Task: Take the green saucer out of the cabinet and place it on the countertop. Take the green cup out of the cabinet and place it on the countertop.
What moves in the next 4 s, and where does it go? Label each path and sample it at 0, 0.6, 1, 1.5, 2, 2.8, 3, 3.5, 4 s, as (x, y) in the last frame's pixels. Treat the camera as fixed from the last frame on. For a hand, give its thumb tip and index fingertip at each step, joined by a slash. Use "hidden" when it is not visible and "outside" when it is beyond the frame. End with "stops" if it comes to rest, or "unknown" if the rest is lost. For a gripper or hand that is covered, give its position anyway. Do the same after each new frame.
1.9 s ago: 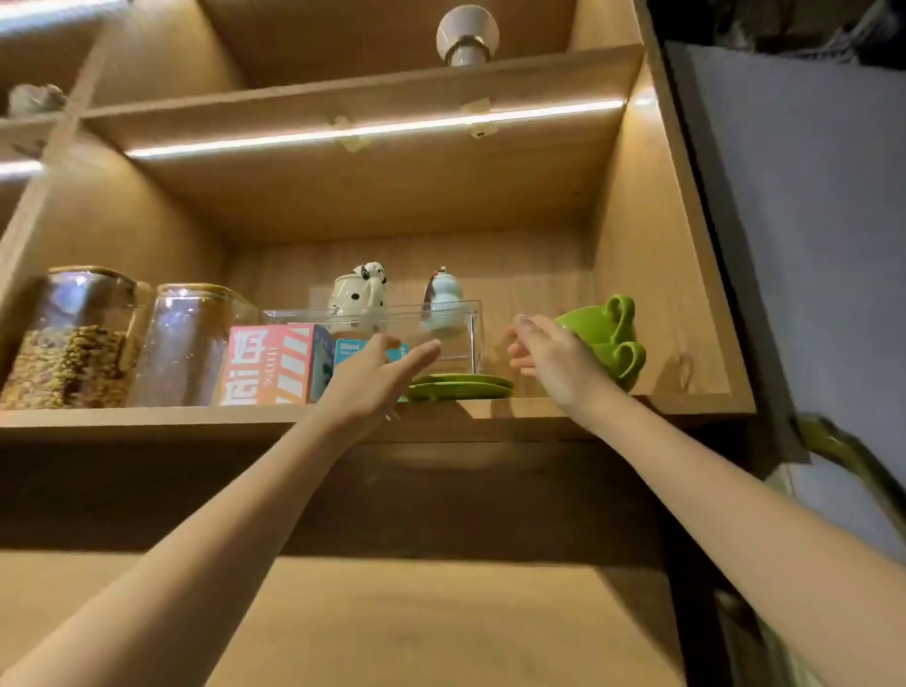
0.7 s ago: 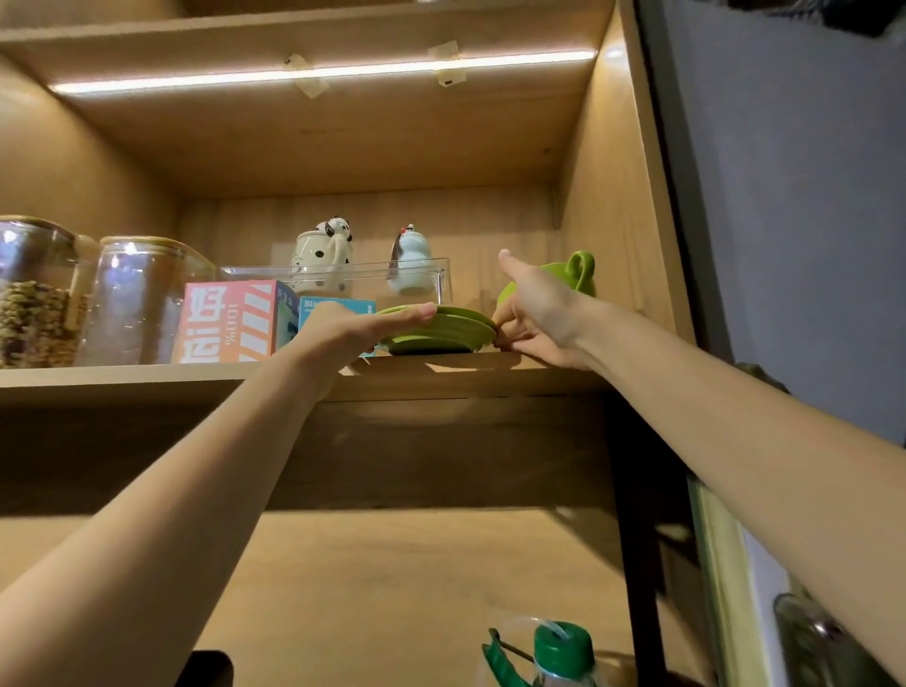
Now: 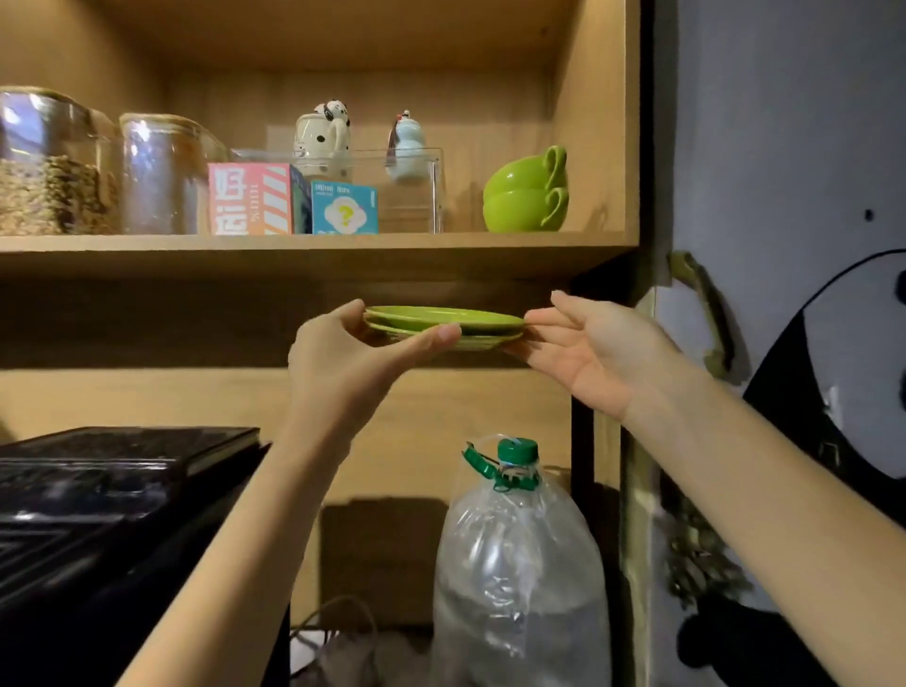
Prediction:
green saucer: (444, 317) (457, 686) outside outside outside outside stops
green saucer: (462, 337) outside outside outside outside outside stops
left hand: (462, 333)/(417, 325) outside/(377, 632) outside outside outside outside outside (552, 371)/(550, 396) (530, 168)/(527, 175)
right hand: (543, 303)/(521, 319) outside/(524, 668) outside outside outside outside outside (565, 416)/(555, 426) (594, 185)/(587, 181)

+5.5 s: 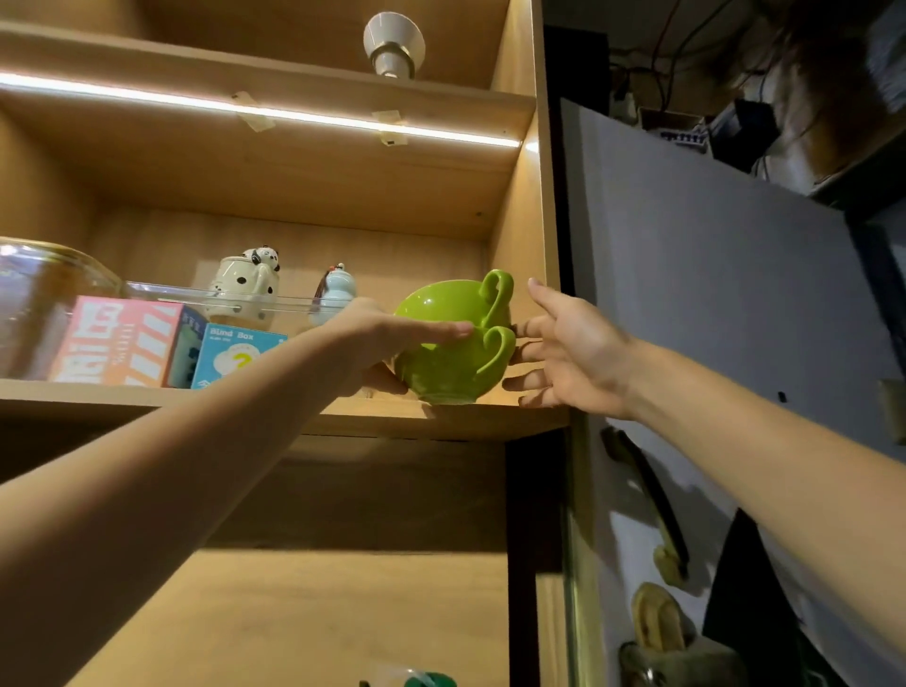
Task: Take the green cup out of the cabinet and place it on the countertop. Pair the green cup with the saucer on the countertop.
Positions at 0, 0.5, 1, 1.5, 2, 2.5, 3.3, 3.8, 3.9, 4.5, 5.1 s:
green cup: (450, 303) (453, 532) outside hidden hidden hidden hidden hidden hidden hidden hidden
green cup: (452, 364) (460, 626) outside hidden hidden hidden hidden hidden hidden hidden hidden
left hand: (475, 328)/(423, 336) (474, 625)/(430, 573) outside unknown
right hand: (522, 284)/(505, 329) (576, 502)/(527, 521) outside unknown

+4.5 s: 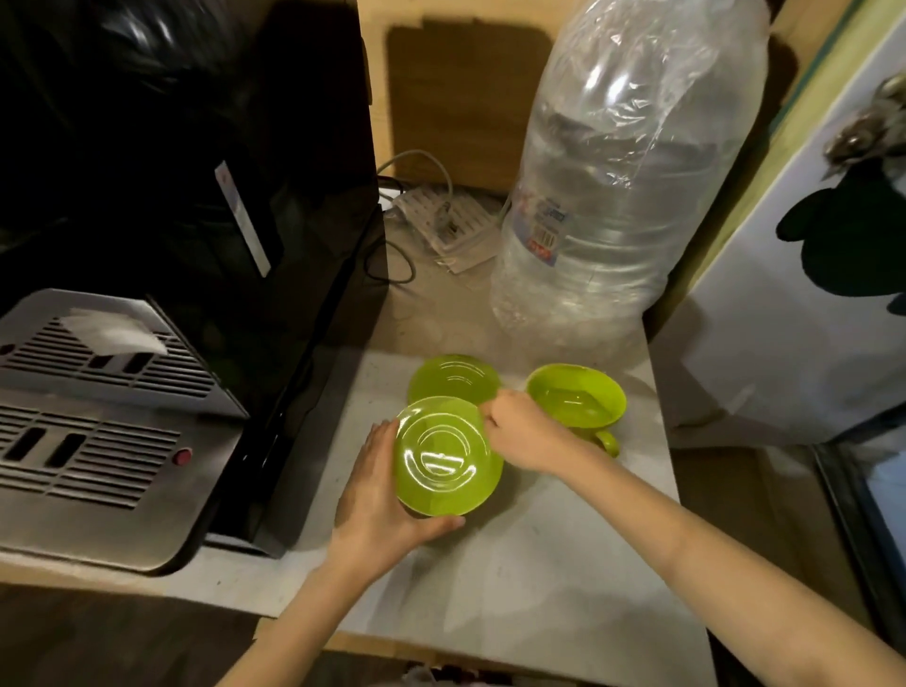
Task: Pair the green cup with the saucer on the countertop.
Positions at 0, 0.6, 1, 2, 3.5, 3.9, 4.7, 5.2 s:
green saucer: (446, 456) (441, 500) (441, 493) (433, 510) stops
green cup: (576, 398) (576, 398) (576, 398) (574, 400) (458, 379) stops
green cup: (587, 433) (587, 433) (587, 433) (587, 433) (587, 433) (587, 433) (569, 405) (566, 403)
left hand: (468, 524)/(408, 413) (448, 571)/(400, 457) (447, 569)/(400, 446) (554, 410)/(544, 395) (431, 397)/(416, 360) (433, 382)/(408, 356) (546, 421)/(533, 403) (541, 420)/(544, 412)
right hand: (493, 413)/(492, 424) (493, 470)/(487, 472) (484, 471)/(484, 469) (615, 390)/(615, 407) (492, 387)/(490, 383) (494, 380)/(492, 382) (606, 396)/(600, 391) (606, 407)/(592, 395)

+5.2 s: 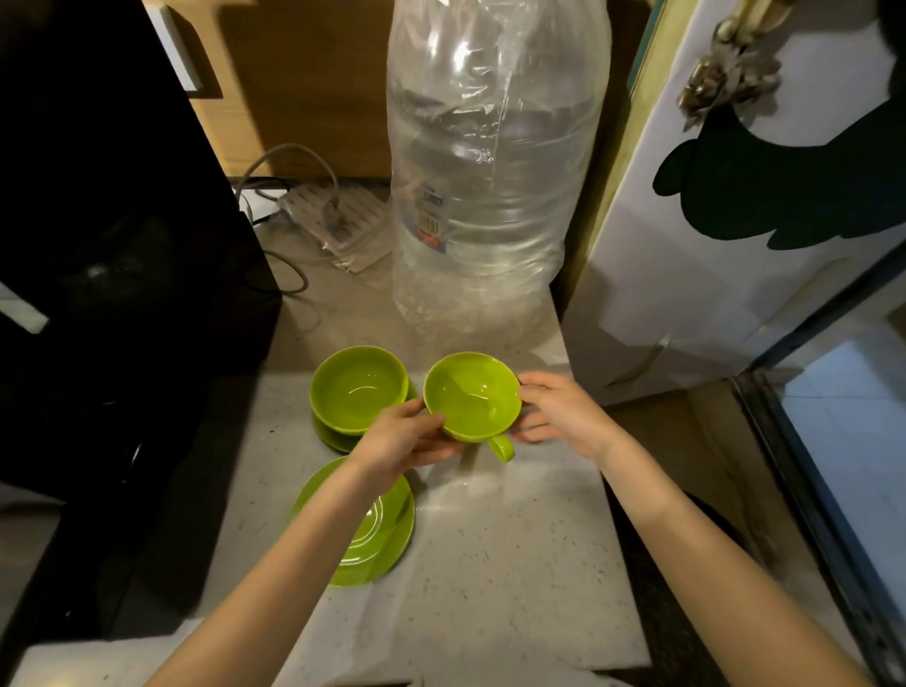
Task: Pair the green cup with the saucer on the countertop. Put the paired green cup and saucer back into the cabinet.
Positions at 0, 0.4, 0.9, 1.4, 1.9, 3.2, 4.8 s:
green saucer: (361, 524) (361, 524) (361, 524) (361, 524) (361, 524) (394, 471) hidden
green cup: (471, 397) (401, 408) (331, 505) (345, 509) (352, 501) (376, 411) hidden
left hand: (448, 419)/(455, 408) (369, 436)/(377, 408) (294, 545)/(307, 503) (308, 548)/(314, 508) (264, 529)/(282, 529) (319, 469)/(321, 448) unknown
right hand: (513, 392)/(500, 382) (460, 393)/(447, 378) (388, 488)/(383, 463) (397, 500)/(392, 477) (423, 474)/(418, 483) (455, 439)/(458, 424) unknown

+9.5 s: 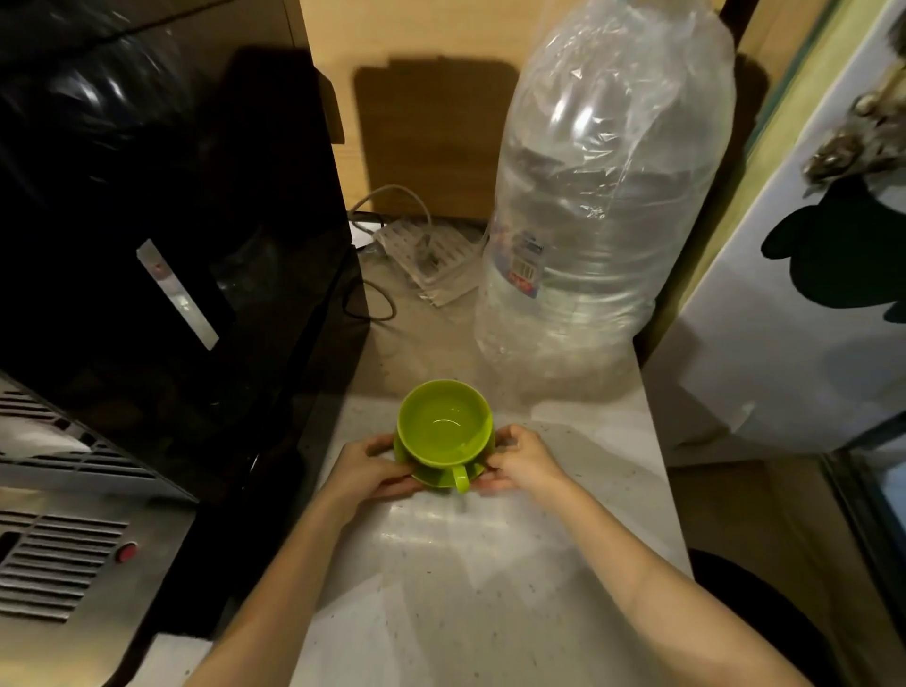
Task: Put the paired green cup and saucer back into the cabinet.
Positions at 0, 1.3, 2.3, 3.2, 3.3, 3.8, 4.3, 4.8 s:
left hand: (419, 471)/(407, 442) outside unknown
right hand: (488, 464)/(488, 443) outside unknown

